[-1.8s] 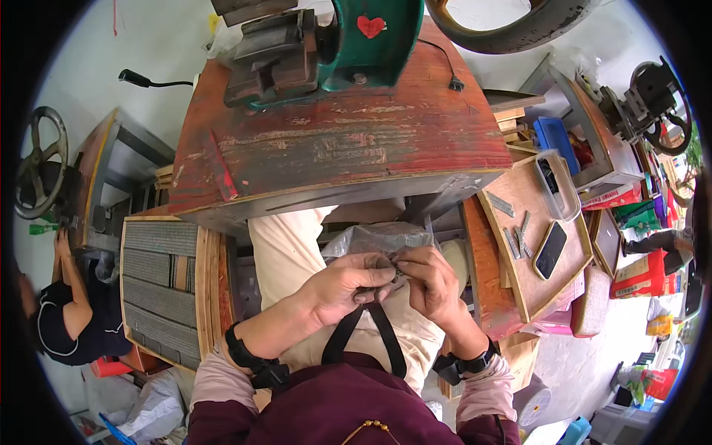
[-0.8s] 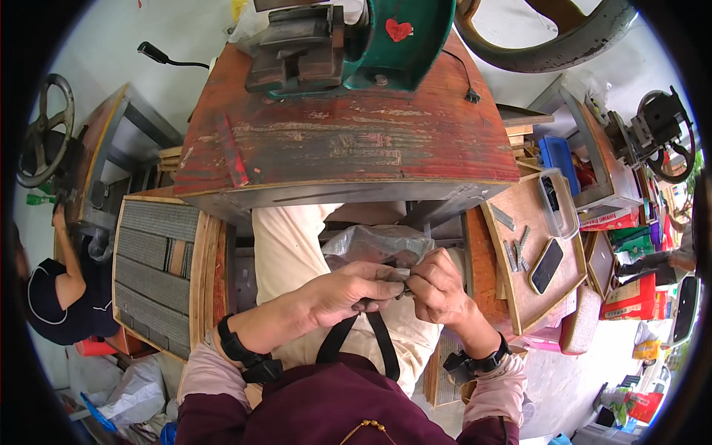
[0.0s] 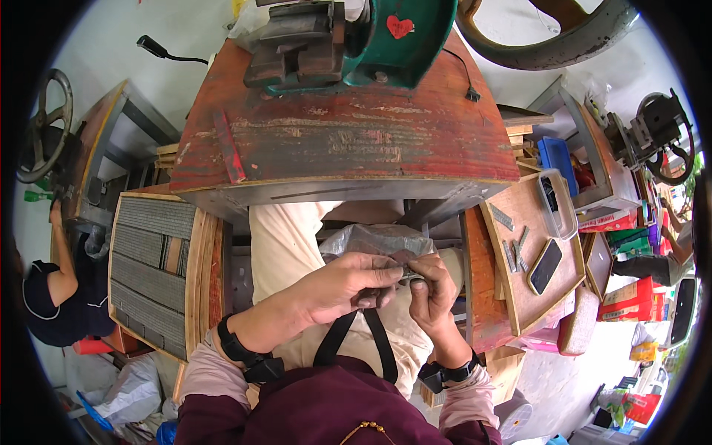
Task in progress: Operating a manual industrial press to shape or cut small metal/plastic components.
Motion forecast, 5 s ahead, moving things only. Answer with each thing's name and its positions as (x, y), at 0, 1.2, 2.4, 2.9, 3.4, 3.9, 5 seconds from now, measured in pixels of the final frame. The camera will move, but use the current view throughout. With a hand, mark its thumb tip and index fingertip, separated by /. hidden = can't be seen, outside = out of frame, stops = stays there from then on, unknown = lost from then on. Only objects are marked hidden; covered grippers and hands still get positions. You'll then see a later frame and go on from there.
stack of ribbed metal strips: (154, 249) (154, 249) (154, 249) (154, 249) (154, 261) (129, 232) (303, 109)
left hand: (400, 270)/(400, 282) (398, 278)/(397, 267) (170, 259)/(160, 250) (171, 261)/(157, 253) (186, 260)/(169, 252) (145, 243)/(146, 230) (304, 150)/(302, 98)
right hand: (405, 278)/(412, 264) (406, 277)/(413, 258) (528, 234)/(532, 233) (523, 221)/(528, 219) (518, 214)/(523, 212) (516, 180)/(524, 169) (339, 142)/(348, 85)

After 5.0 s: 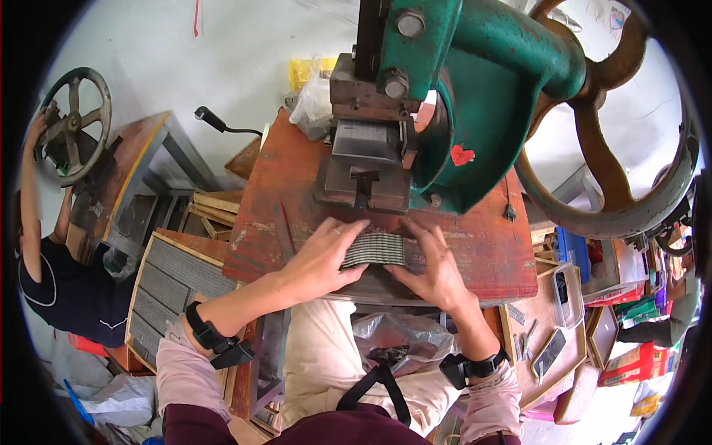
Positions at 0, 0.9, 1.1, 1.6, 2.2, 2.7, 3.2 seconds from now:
stack of ribbed metal strips: (374, 249) (368, 132) (369, 131) (366, 128) (366, 128) hidden hidden
flat red bar: (284, 231) (288, 254) (292, 256) (351, 149) (360, 144) (350, 141) (350, 139)
left hand: (361, 269)/(365, 220) (270, 236)/(287, 215) (268, 246)/(280, 231) (332, 151)/(309, 132) (349, 147)/(331, 125) (334, 139)/(318, 116) (336, 136)/(318, 114)
right hand: (394, 267)/(409, 215) (389, 139)/(415, 110) (390, 136)/(417, 108) (396, 169)/(423, 135) (475, 230)/(491, 198) (476, 251)/(491, 224) (435, 264)/(448, 238)

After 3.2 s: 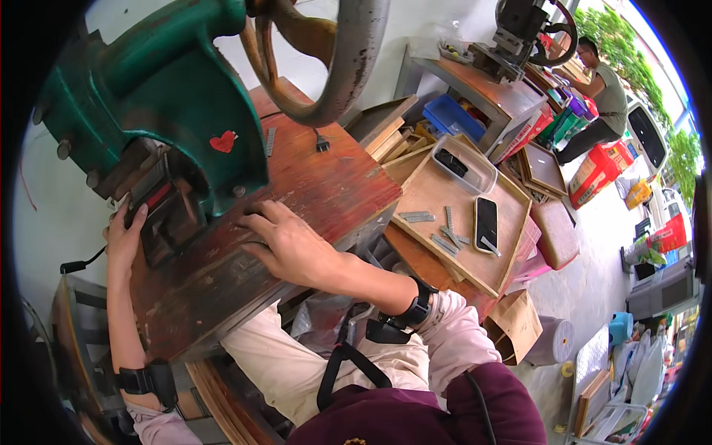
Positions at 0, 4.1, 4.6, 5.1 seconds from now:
stack of ribbed metal strips: hidden (158, 192) (170, 183) (182, 288)
flat red bar: (150, 201) (177, 272) stops
large spoked press handwheel: (284, 13) hidden hidden (313, 17)
left hand: (144, 207)/(130, 198) (173, 212)/(145, 183) (177, 199)/(160, 179) (148, 278)/(171, 262)

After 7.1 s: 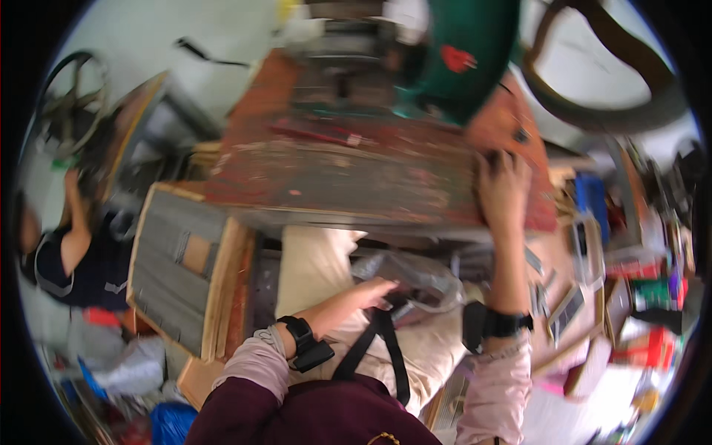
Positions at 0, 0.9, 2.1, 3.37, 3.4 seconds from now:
stack of ribbed metal strips: (172, 245) (180, 255) (163, 231) (343, 23) (348, 20)
left hand: (395, 281)/(396, 288) (193, 250)/(180, 239) (184, 241)/(181, 227) (342, 52)/(306, 2) (347, 47)/outside
right hand: (482, 158)/(497, 155) (508, 166)/(518, 160) (498, 166)/(504, 158) (376, 60)/(422, 18) (381, 56)/(425, 15)

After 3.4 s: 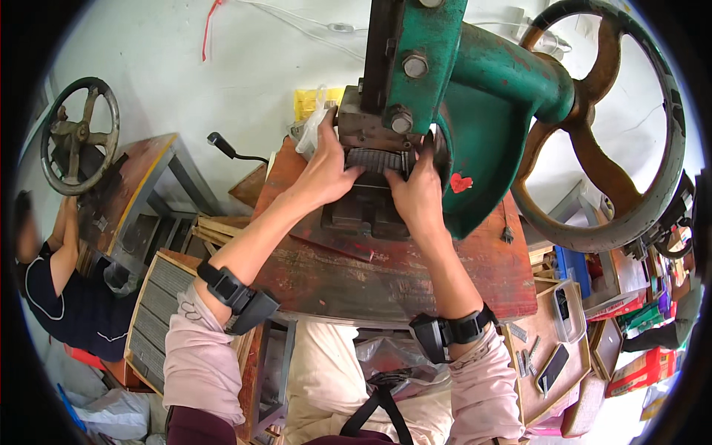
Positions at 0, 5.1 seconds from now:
stack of ribbed metal strips: (374, 160) (397, 172)
left hand: (360, 166)/(332, 112) (382, 194)/(375, 161)

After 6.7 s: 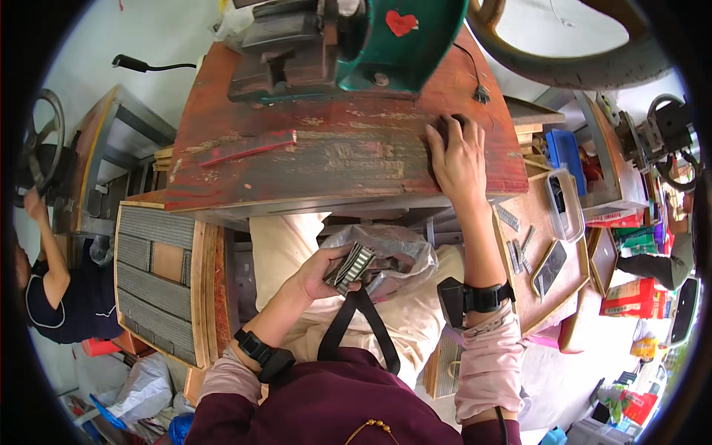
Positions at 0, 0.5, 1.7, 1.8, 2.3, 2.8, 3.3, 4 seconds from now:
stack of ribbed metal strips: (137, 254) (137, 254) (137, 254) (137, 254) (146, 266) (142, 259) (297, 177) (306, 156)
left hand: (346, 242)/(368, 251) (360, 252)/(370, 260) (158, 259)/(145, 251) (158, 259)/(147, 251) (181, 255)/(163, 255) (169, 257)/(161, 249) (300, 201)/(299, 159) (308, 183)/(301, 122)
right hand: (431, 130)/(446, 118) (431, 130)/(446, 119) (463, 132)/(470, 128) (465, 132)/(471, 128) (444, 134)/(461, 117) (452, 130)/(453, 126) (361, 187)/(367, 130) (350, 181)/(352, 129)

